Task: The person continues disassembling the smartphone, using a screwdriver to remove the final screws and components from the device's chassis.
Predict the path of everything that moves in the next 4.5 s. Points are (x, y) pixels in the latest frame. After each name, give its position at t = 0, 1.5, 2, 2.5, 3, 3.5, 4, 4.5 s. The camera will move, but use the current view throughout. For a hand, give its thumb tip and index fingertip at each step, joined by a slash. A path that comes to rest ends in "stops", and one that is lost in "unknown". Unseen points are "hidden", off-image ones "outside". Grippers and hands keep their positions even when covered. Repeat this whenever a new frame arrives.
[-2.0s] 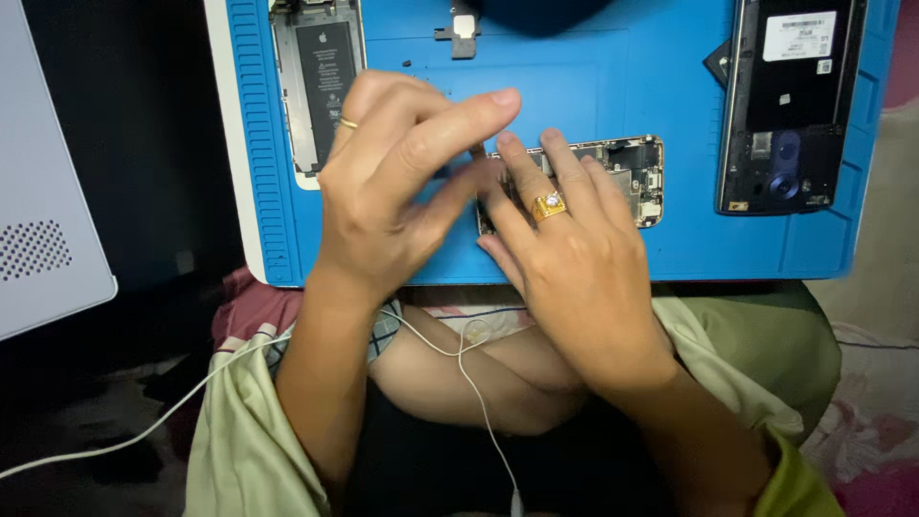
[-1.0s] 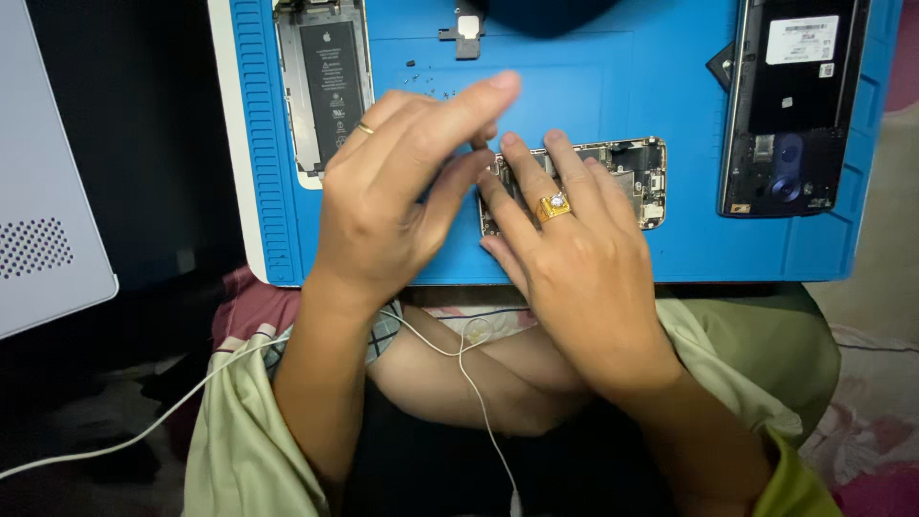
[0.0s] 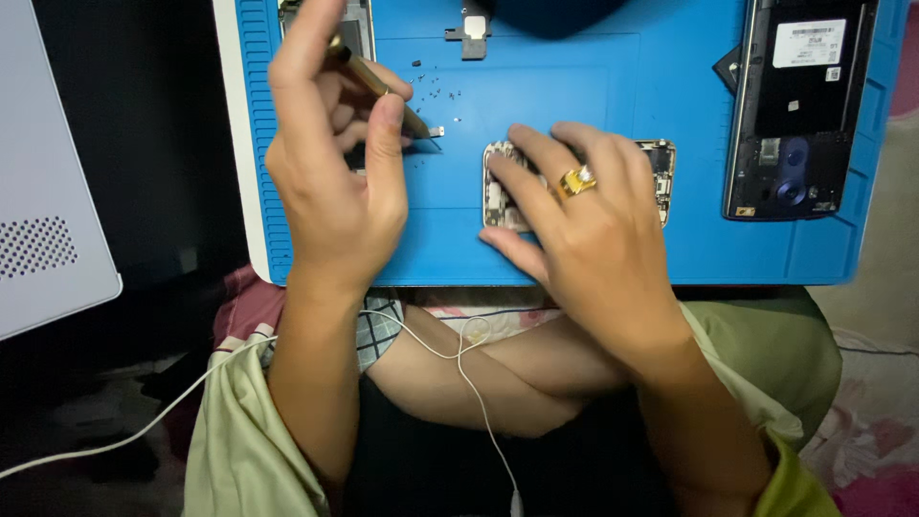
gold precision screwdriver: (379, 90) (430, 120) (435, 123) (448, 120) (458, 117) hidden hidden hidden
left hand: (386, 90)/(328, 8) (447, 115)/(373, 30) (447, 120)/(375, 33) (468, 133)/(418, 81) (476, 130)/(441, 82) (501, 132)/(511, 102) (488, 125)/(528, 92) (513, 126)/(531, 87)
right hand: (482, 228)/(499, 158) (508, 170)/(526, 184) (502, 171)/(523, 173) (475, 198)/(515, 136) stops

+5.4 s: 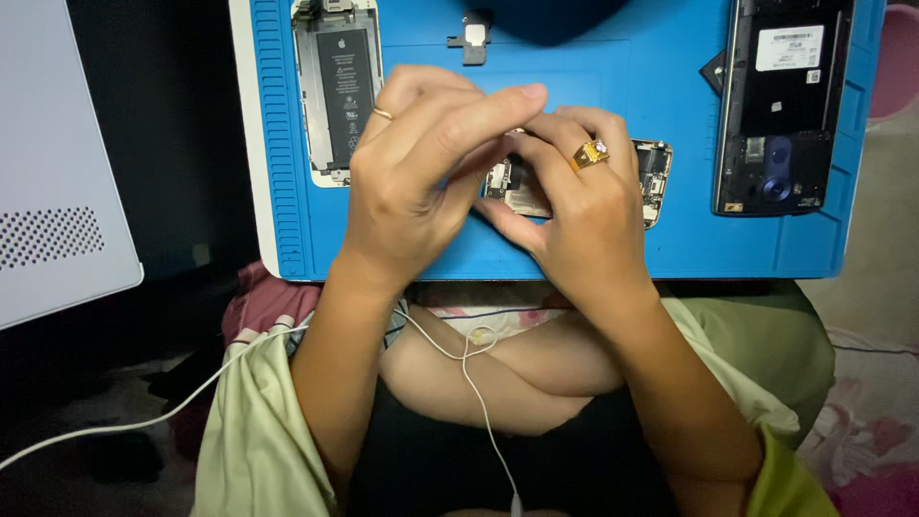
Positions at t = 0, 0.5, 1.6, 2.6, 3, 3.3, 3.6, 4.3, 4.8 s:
gold precision screwdriver: hidden (384, 95) (351, 88) (369, 95) (423, 111) (432, 114) (441, 118) (451, 121) (448, 169)
open silver smartphone chassis: (574, 178) (578, 176) (560, 192) (545, 192) (546, 193) (546, 195) (576, 196) stops
left hand: (502, 121)/(529, 95) (398, 101)/(319, 28) (363, 79)/(303, 19) (384, 84)/(326, 20) (435, 105)/(356, 45) (441, 106)/(364, 44) (446, 108)/(379, 49) (460, 114)/(385, 53) (454, 168)/(388, 128)
right hand: (477, 181)/(511, 137) (537, 226)/(576, 109) (549, 234)/(541, 136) (565, 137)/(551, 139) (545, 154)/(538, 133) (513, 166)/(524, 155) (513, 163)/(531, 169) (514, 161)/(538, 177) (534, 218)/(546, 178)

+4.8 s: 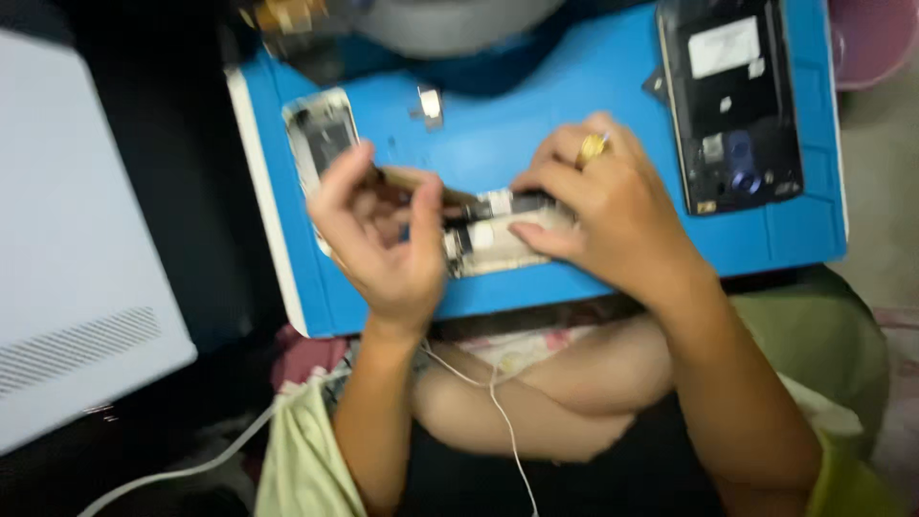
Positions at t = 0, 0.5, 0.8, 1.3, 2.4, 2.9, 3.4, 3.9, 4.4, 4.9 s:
gold precision screwdriver: (424, 187) hidden hidden hidden hidden hidden hidden hidden (522, 124) (520, 117)
left hand: (430, 186)/(363, 153) (470, 365)/(445, 342) (482, 417)/(472, 393) (492, 428)/(478, 407) (542, 126)/(524, 97) (547, 122)/(532, 96) (566, 144)/(570, 120) (568, 145)/(565, 124) (548, 129)/(545, 93) (525, 117)/(484, 73)
right hand: (515, 226)/(522, 188) (507, 387)/(507, 377) (504, 453)/(508, 447) (507, 485)/(510, 476) (540, 184)/(562, 160) (543, 177)/(563, 158) (542, 178)/(562, 158) stops

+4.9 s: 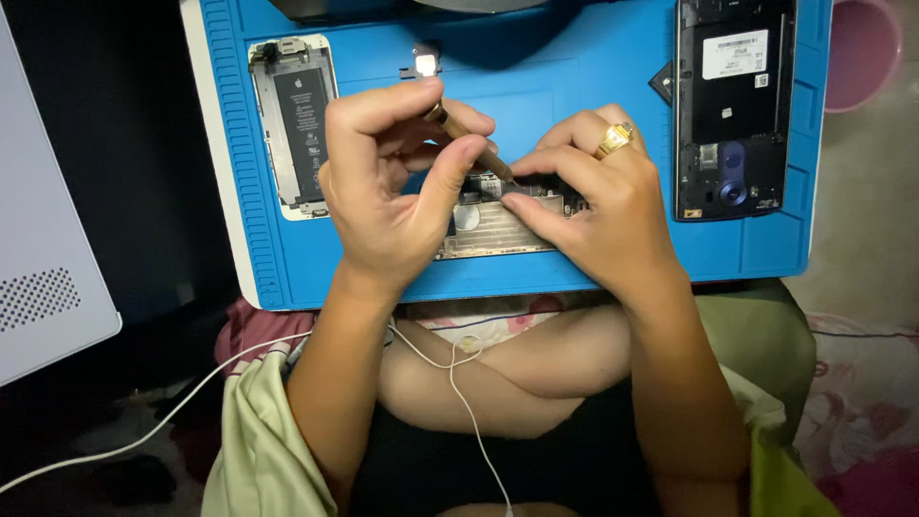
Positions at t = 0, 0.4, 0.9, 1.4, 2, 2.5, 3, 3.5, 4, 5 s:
gold precision screwdriver: (468, 141) (465, 140) (464, 138) (460, 133) (466, 141) (474, 151) (480, 156) (487, 161) hidden hidden
left hand: (475, 140)/(428, 98) (469, 135)/(418, 94) (460, 132)/(412, 94) (455, 125)/(401, 90) (462, 131)/(409, 96) (468, 147)/(416, 113) (476, 149)/(443, 125) (487, 151)/(455, 124) (500, 183)/(497, 151) (507, 182)/(515, 158)
right hand: (500, 189)/(517, 171) (504, 178)/(529, 185) (504, 180)/(533, 186) (504, 178)/(536, 186) (503, 182)/(536, 189) (494, 192)/(525, 171) (497, 204)/(510, 166) (498, 198)/(511, 169) (496, 194)/(509, 170) (493, 189)/(519, 170)

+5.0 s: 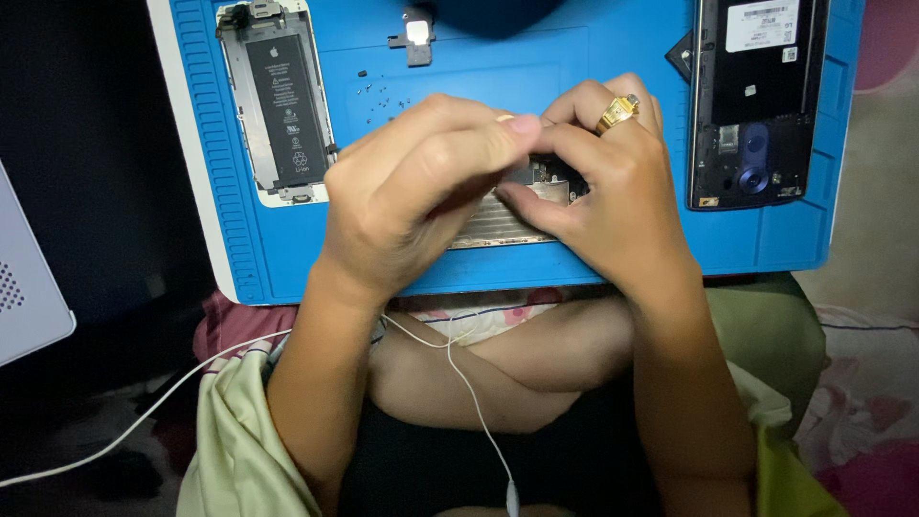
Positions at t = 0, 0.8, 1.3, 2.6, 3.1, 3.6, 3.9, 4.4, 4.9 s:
left hand: (512, 163)/(522, 135) (512, 133)/(532, 118) (518, 131)/(525, 123) (546, 159)/(532, 132) (501, 141)/(541, 137) (520, 166)/(542, 139) (530, 150)/(537, 130) (524, 152)/(547, 126) (335, 112)/(259, 65)
right hand: (493, 172)/(522, 151) (501, 177)/(518, 146) (501, 174)/(520, 155) (522, 161)/(533, 153) (506, 173)/(529, 143) (507, 172)/(537, 160) (510, 177)/(535, 159) (512, 176)/(532, 142) (503, 257)/(513, 135)

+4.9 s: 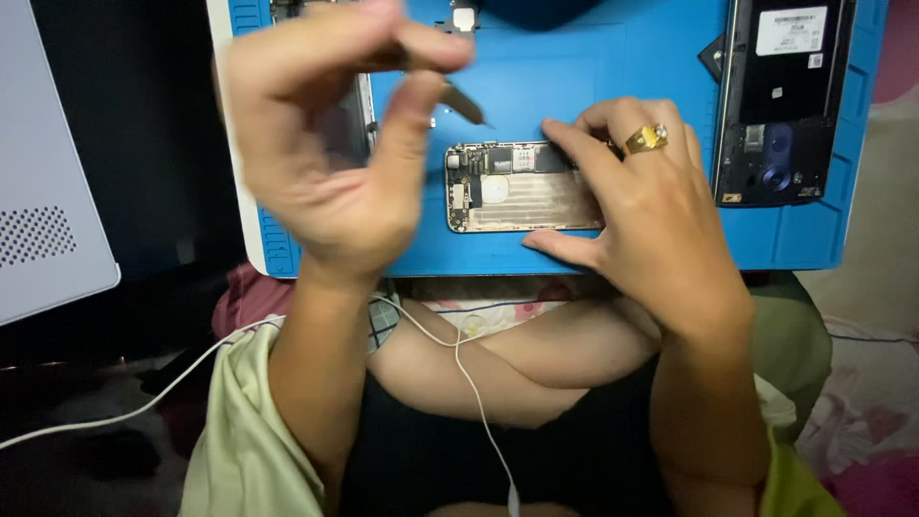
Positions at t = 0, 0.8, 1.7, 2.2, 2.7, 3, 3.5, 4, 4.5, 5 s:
gold precision screwdriver: (448, 93) (417, 51) (420, 48) (421, 47) (444, 18) (505, 155) (554, 187) stops
open silver smartphone chassis: (540, 187) (555, 151) (541, 149) stops
small black and silver speaker module: (462, 20) (462, 20) (462, 20) (462, 20) (466, 33) (533, 181) (553, 217) (557, 216) (557, 215) (560, 209)
left hand: (422, 74)/(372, 19) (398, 112)/(473, 97) (480, 163)/(549, 91) (448, 61)/outside (478, 55)/(437, 5) (545, 208)/(516, 156) (565, 248)/(544, 180) (569, 249)/(547, 190) (567, 247)/(542, 185) (574, 224)/(542, 189)
right hand: (530, 245)/(550, 125) (512, 167)/(601, 114) (575, 201)/(580, 170) (584, 187)/(572, 157) (589, 204)/(577, 166) (583, 197)/(566, 178) (585, 199)/(577, 181) (587, 197)/(577, 196) stops

